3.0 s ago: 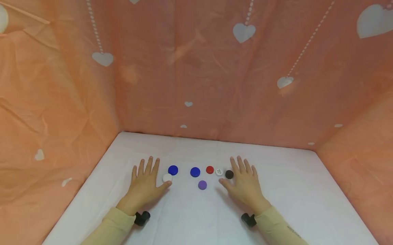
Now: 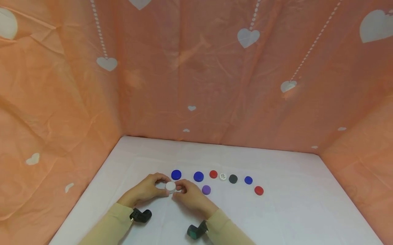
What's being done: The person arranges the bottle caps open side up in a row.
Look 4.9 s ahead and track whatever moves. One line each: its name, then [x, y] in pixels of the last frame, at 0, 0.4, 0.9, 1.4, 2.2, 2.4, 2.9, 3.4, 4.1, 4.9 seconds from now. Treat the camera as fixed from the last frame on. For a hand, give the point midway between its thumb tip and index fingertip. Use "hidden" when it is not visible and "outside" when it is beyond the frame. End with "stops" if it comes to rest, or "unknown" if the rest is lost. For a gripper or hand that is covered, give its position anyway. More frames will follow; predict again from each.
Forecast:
white bottle cap: [171, 186] [172, 188] [172, 190] [171, 193] [172, 193] [171, 193] [171, 193] [171, 194] [167, 202] [167, 203]
left hand: [168, 188] [169, 189] [169, 191] [167, 193] [165, 193] [165, 193] [165, 193] [165, 192] [163, 199] [168, 177]
right hand: [172, 190] [173, 189] [174, 192] [172, 194] [174, 193] [174, 194] [173, 194] [173, 192] [169, 200] [176, 178]

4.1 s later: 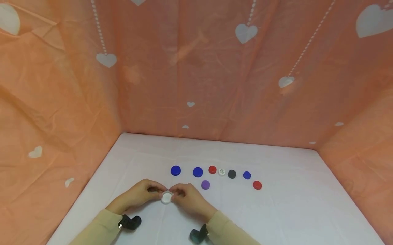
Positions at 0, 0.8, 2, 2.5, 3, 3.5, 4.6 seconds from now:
blue bottle cap: [176, 171] [176, 171] [174, 175] [175, 175] [175, 174] [174, 173] [181, 185]
left hand: [163, 194] [168, 173] [170, 175] [170, 174] [171, 174] [171, 172] [175, 183]
right hand: [168, 195] [176, 174] [174, 176] [175, 176] [175, 175] [176, 174] [182, 185]

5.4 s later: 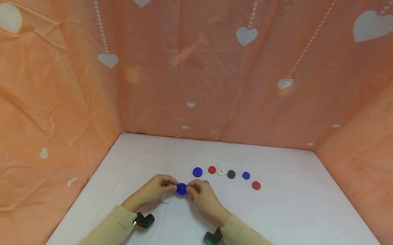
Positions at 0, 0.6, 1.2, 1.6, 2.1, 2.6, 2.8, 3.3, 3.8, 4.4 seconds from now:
blue bottle cap: [182, 189] [183, 189] [182, 195] [182, 198] [180, 204] stops
left hand: [176, 187] [177, 187] [177, 197] [174, 201] [173, 205] [173, 205] [173, 205] [174, 204] [180, 184] [191, 175]
right hand: [184, 188] [184, 187] [184, 192] [183, 195] [179, 204] [179, 204] [179, 204] [179, 203] [198, 176] [198, 172]

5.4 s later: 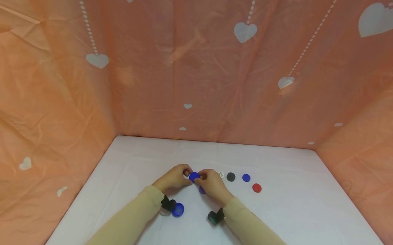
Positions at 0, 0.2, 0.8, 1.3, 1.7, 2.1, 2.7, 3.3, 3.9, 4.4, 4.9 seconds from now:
blue bottle cap: [194, 177] [194, 175] [190, 179] [190, 181] [191, 180] [192, 179] [193, 181] [193, 185] [193, 189] [193, 202] [194, 209]
left hand: [190, 179] [189, 178] [187, 181] [186, 183] [186, 182] [187, 180] [187, 180] [188, 183] [188, 186] [189, 204] [186, 212]
right hand: [194, 178] [193, 177] [190, 180] [190, 182] [191, 181] [192, 180] [194, 181] [195, 182] [194, 189] [193, 202] [194, 209]

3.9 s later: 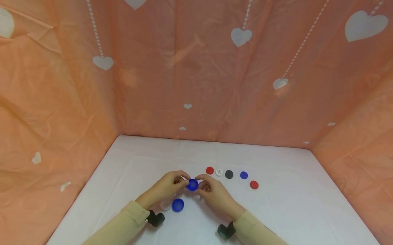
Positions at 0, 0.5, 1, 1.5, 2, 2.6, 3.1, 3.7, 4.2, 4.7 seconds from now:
blue bottle cap: [193, 185] [193, 197] [193, 204] [191, 204] stops
left hand: [187, 183] [188, 199] [185, 207] [183, 207] [181, 207] [180, 196] [190, 183] [196, 187] stops
right hand: [193, 185] [192, 197] [193, 204] [190, 206] [190, 206] [191, 205] [204, 188] stops

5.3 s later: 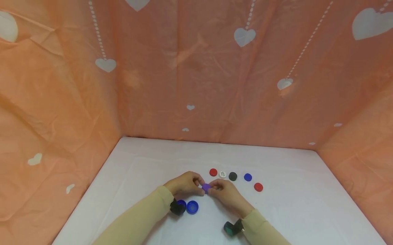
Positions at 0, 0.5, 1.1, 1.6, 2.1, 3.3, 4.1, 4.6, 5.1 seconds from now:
purple bottle cap: [206, 187] [207, 184] [204, 187] [205, 189] [205, 189] [204, 190] [205, 201] [204, 206] [203, 207]
left hand: [202, 190] [203, 187] [201, 188] [200, 189] [200, 190] [199, 189] [201, 207] [198, 210] [199, 210]
right hand: [206, 190] [206, 186] [203, 188] [204, 189] [205, 188] [202, 192] [203, 202] [203, 207] [202, 208]

